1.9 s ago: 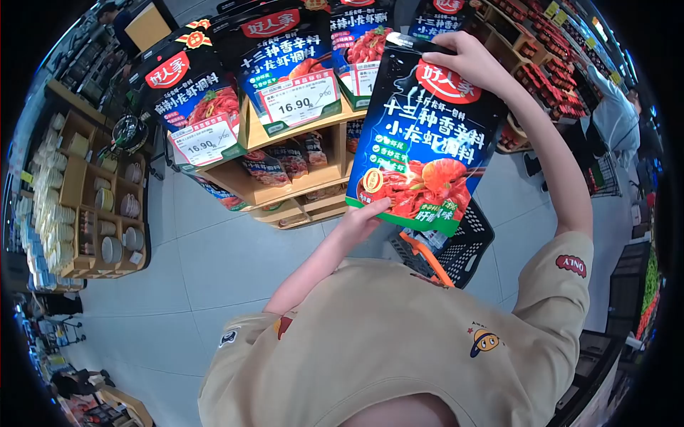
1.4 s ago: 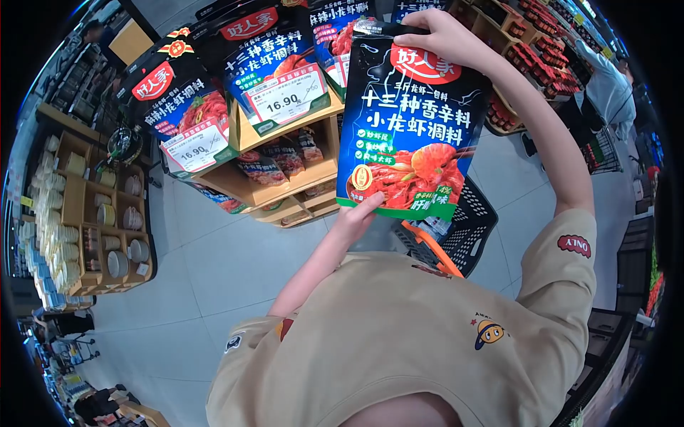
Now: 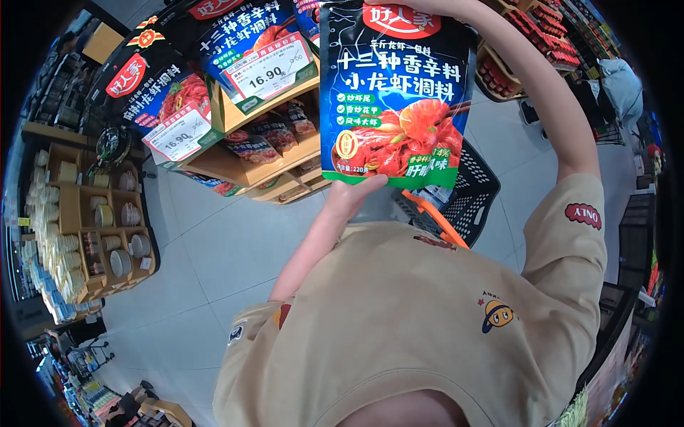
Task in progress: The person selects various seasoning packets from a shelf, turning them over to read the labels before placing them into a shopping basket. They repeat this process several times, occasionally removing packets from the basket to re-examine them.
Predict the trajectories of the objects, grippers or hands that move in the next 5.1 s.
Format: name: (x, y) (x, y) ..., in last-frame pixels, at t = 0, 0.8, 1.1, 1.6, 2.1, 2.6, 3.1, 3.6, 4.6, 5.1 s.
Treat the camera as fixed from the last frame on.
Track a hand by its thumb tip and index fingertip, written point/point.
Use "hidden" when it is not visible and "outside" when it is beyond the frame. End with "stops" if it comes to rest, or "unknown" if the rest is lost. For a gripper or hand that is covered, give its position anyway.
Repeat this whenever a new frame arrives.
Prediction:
thirteen-spice crayfish seasoning packet with green bottom edge: (395, 94) (403, 111) (401, 113) (430, 126) (408, 115) (370, 124) (366, 125) (362, 121) (352, 127) (369, 129)
left hand: (384, 180)/(375, 138) (385, 180)/(383, 148) (391, 179)/(385, 153) (416, 188)/(406, 156) (350, 166)/(369, 146) (334, 171)/(331, 143) (334, 171)/(329, 143) (336, 162)/(330, 141) (326, 165)/(321, 152) (342, 160)/(339, 148)
right hand: outside (440, 10)/(435, 1) (493, 119)/(479, 116) (443, 180)/(444, 161) (426, 170)/(433, 148) (398, 175)/(398, 152) (394, 174)/(393, 155) (391, 168)/(393, 153) (381, 175)/(384, 163) (385, 177)/(388, 164)

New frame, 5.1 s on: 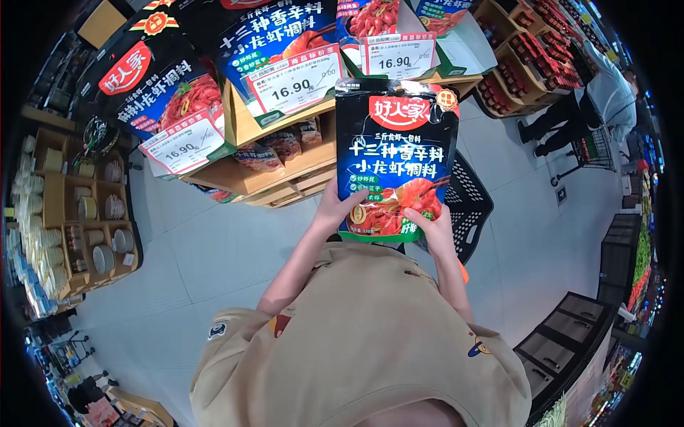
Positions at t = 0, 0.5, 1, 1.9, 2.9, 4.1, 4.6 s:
thirteen-spice crayfish seasoning packet with green bottom edge: (395, 162) (416, 175) (410, 180) (505, 234) (440, 227) (427, 207) (435, 228)
left hand: (366, 192)/(361, 177) (391, 208)/(386, 179) (386, 212)/(381, 182) (471, 234)/(482, 207) (452, 237)/(443, 233) (454, 237)/(444, 236) (436, 218)/(435, 212)
right hand: (407, 212)/(409, 198) (409, 224)/(420, 215) (407, 230)/(416, 219) (531, 240)/(533, 241) (449, 231)/(451, 231) (428, 216)/(425, 218) (457, 137)/(451, 134)

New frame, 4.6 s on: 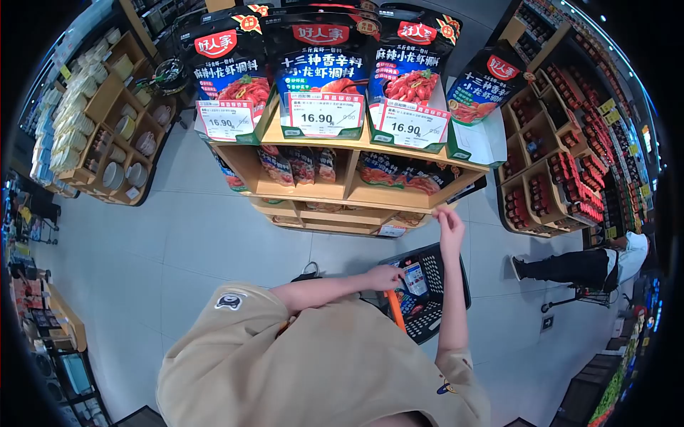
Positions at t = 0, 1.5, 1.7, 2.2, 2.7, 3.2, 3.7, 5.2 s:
spicy mala crayfish seasoning packet with red bottom edge: (409, 69) (410, 75) (413, 73) (430, 34) (447, 37) (429, 74) (411, 112) (379, 132)
left hand: (400, 284)/(401, 279) (256, 280)/(258, 282) (261, 279)/(262, 280) (261, 266)/(264, 266) (304, 203)/(301, 179) (379, 154)/(379, 122) (369, 186)/(379, 164) (325, 180)/(351, 190)
right hand: (442, 214)/(438, 209) (417, 44)/(432, 24) (423, 39)/(434, 22) outside unknown

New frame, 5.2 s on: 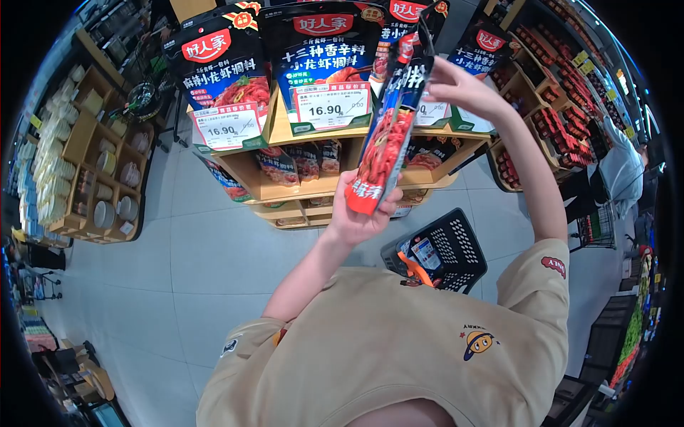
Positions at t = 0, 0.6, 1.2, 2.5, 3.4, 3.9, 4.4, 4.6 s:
spicy mala crayfish seasoning packet with red bottom edge: (395, 115) (358, 132) (403, 137) (475, 267) (463, 267) (438, 278) (430, 259) (427, 258)
left hand: (365, 169)/(394, 174) (394, 207)/(417, 220) (371, 196)/(369, 176) (442, 265)/(456, 258) (338, 261)/(336, 255) (298, 302)/(297, 303) (302, 283)/(302, 282) (292, 268)/(294, 264)
right hand: (427, 88)/(415, 58) (400, 173)/(388, 144) (424, 177)/(423, 157) (514, 267)/(517, 262) (472, 265)/(476, 268) (450, 275)/(455, 277) (422, 263)/(419, 265) (422, 257)/(419, 259)

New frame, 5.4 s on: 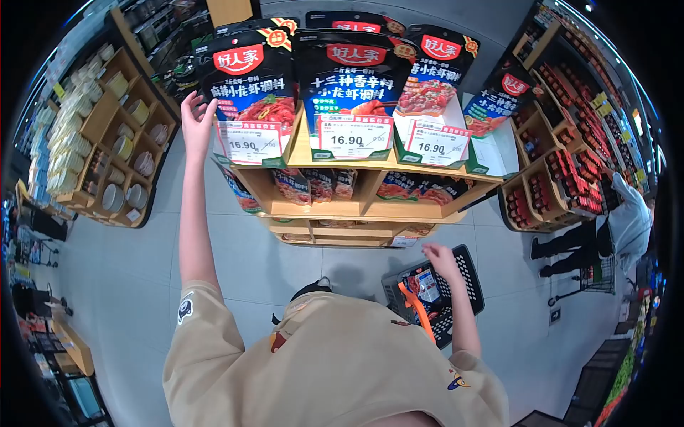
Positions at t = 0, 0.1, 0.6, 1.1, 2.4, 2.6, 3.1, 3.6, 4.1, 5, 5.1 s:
garlic crayfish seasoning packet with orange bottom edge: (432, 81) (432, 81) (432, 81) (434, 83) (502, 53) (455, 90) (436, 135) (383, 135) (450, 190) (465, 229) (465, 231)
left hand: (214, 101)/(197, 93) (220, 100)/(201, 91) (223, 172)/(220, 164) (266, 248)/(268, 243) (364, 210)/(357, 176) (393, 211)/(391, 151) (397, 215)/(403, 189) (384, 210)/(380, 191) (416, 231)/(433, 214) (421, 259)/(425, 243) (421, 260)/(425, 244)
right hand: (427, 251)/(425, 248) (444, 223)/(441, 219) (463, 52)/(462, 42) (440, 44)/(441, 29) unknown

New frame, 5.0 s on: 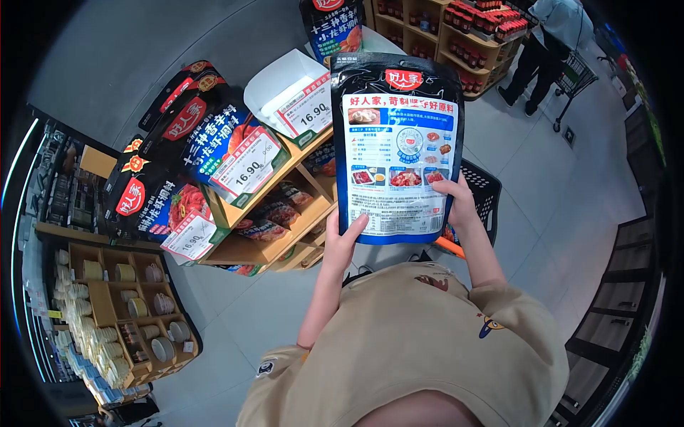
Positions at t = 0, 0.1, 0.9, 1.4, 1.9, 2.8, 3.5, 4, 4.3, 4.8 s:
garlic crayfish seasoning packet with orange bottom edge: (398, 149) (400, 150) (403, 155) (397, 184) (444, 198) (464, 209) (443, 204) (431, 210) (420, 221) (420, 221)
left hand: (363, 216)/(360, 198) (364, 217)/(362, 198) (378, 216)/(380, 200) (393, 212)/(384, 195) (416, 223)/(410, 217) (353, 302)/(346, 298) (361, 320)/(357, 318) (346, 320)/(345, 319) (318, 307)/(317, 305) (299, 312)/(299, 309)
right hand: (436, 185)/(428, 160) (437, 186)/(430, 160) (443, 186)/(436, 161) (430, 210)/(422, 192) (477, 189)/(477, 147) (470, 197)/(476, 200) (453, 214)/(456, 212) (431, 224)/(426, 227) (395, 186)/(396, 192) (162, 193)/(156, 192)

